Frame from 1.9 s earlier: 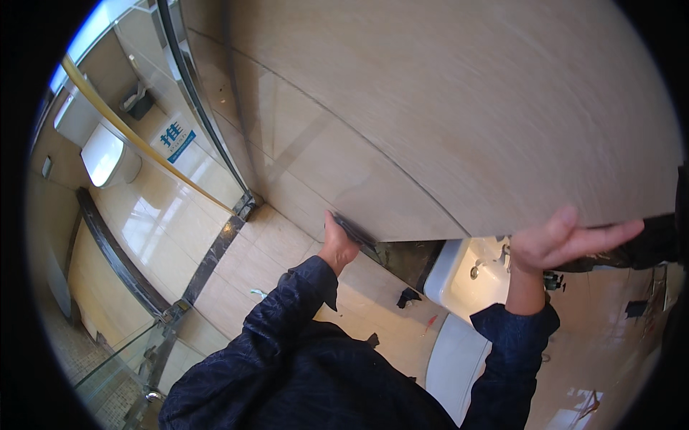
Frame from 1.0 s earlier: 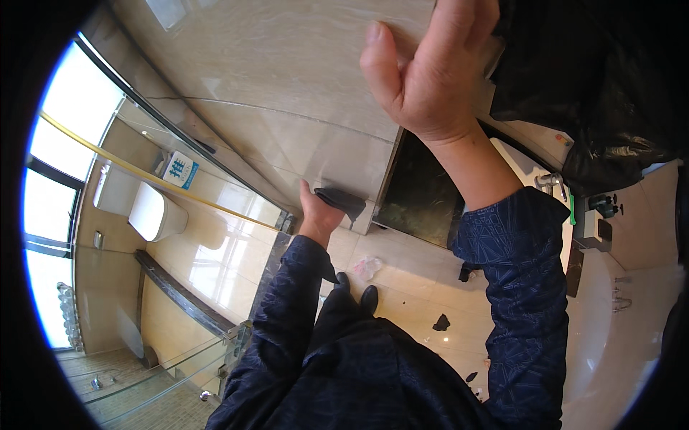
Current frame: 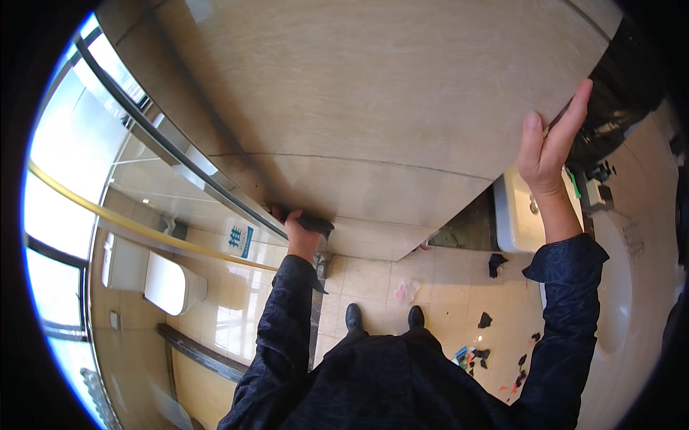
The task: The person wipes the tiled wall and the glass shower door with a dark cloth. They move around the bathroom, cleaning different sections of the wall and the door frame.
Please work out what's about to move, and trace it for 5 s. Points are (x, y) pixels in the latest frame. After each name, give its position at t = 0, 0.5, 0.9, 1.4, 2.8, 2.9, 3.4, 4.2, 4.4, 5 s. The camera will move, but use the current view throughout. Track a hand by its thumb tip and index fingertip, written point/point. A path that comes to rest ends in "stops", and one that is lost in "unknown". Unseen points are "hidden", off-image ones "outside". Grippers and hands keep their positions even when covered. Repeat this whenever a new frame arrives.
dark grey cloth: (313, 224) (326, 236) (348, 271) (230, 146) (209, 118) (180, 63) (166, 56) (255, 161) (190, 87) (289, 222)
left hand: (294, 210)/(299, 202) (314, 232)/(323, 225) (333, 267)/(344, 258) (265, 268)/(273, 253) (258, 283)/(264, 272) (256, 287)/(262, 276) (267, 293)/(272, 283) (270, 300)/(276, 292) (273, 292)/(278, 281) (283, 312)/(286, 305)
right hand: (534, 113)/(582, 82) (393, 285)/(391, 278) (363, 259)/(355, 255) (211, 192)/(212, 158) (203, 147)/(177, 119) (171, 110)/(140, 74) (162, 100)/(128, 68) (247, 187)/(228, 161) (188, 129)/(154, 90) (278, 229)/(271, 222)

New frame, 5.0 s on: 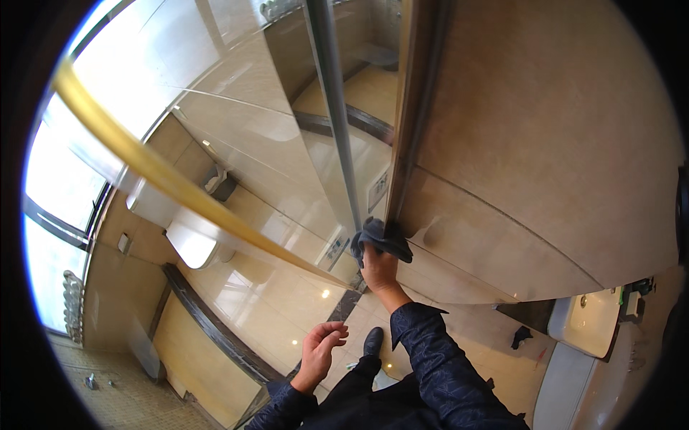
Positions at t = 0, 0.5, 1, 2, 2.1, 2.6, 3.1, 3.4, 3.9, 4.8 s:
dark grey cloth: (380, 240) (392, 218) (381, 254) (370, 272) (370, 272) (369, 272) (379, 238) (406, 188) (255, 55) hidden
left hand: (337, 332)/(342, 325) (355, 327)/(358, 320) (342, 335)/(346, 328) (354, 355)/(356, 351) (356, 355)/(358, 351) (360, 352)/(358, 346) (385, 349)/(379, 344) (334, 288)/(322, 277) (316, 239)/(310, 235) (322, 234)/(313, 229)
right hand: (364, 242)/(361, 232) (372, 235)/(374, 222) (370, 254)/(386, 249) (369, 273)/(382, 266) (368, 273)/(382, 266) (371, 271)/(379, 266) (371, 244)/(386, 232) (373, 201)/(422, 164) (207, 145)/(233, 13) unknown

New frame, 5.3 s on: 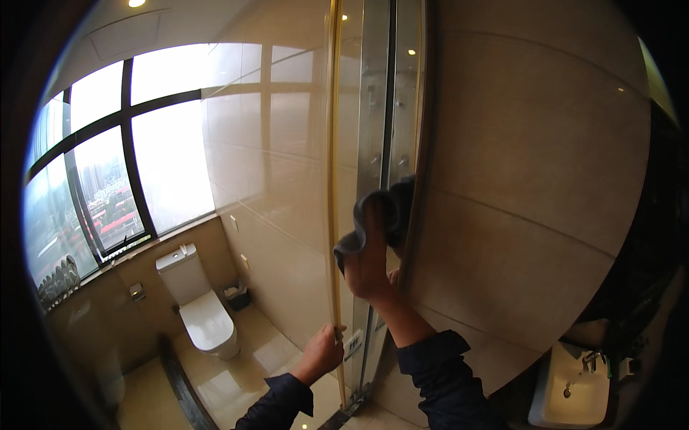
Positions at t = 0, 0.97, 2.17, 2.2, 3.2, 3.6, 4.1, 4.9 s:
dark grey cloth: (370, 223) (345, 340) (339, 368) (340, 365) (339, 369) (339, 389) (348, 374) (341, 391)
left hand: (339, 340)/(341, 329) (323, 316)/(322, 328) (320, 309)/(317, 321) (320, 309)/(317, 321) (320, 309)/(315, 323) (320, 339)/(319, 336) (326, 359)/(330, 356) (331, 356)/(334, 353)
right hand: (341, 246)/(369, 202) (328, 343)/(344, 330) (323, 370)/(336, 367) (325, 368)/(337, 364) (322, 363)/(335, 362) (332, 380)/(333, 379) (337, 365)/(347, 366) (337, 375)/(342, 381)

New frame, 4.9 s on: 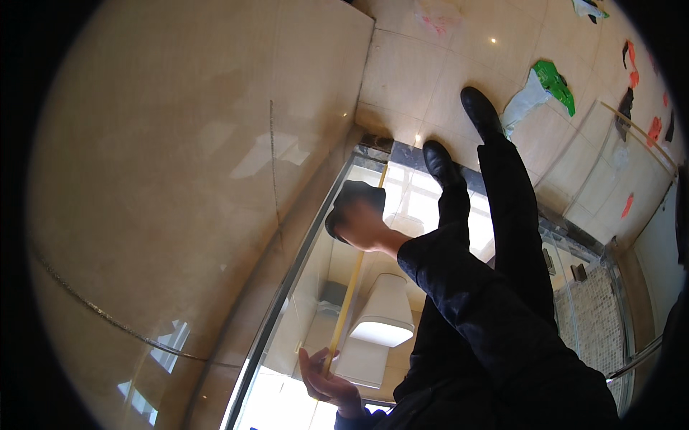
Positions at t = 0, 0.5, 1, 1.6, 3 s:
dark grey cloth: (356, 206) (317, 261) (336, 243) (364, 197) (341, 299)
left hand: (307, 378)/(301, 350) (307, 380)/(301, 352) (310, 373)/(299, 353) (322, 371)/(293, 361) (339, 336)/(327, 323)
right hand: (333, 238)/(340, 211) (301, 300)/(305, 261) (327, 273)/(325, 244) (346, 221)/(352, 203) (344, 323)/(330, 306)

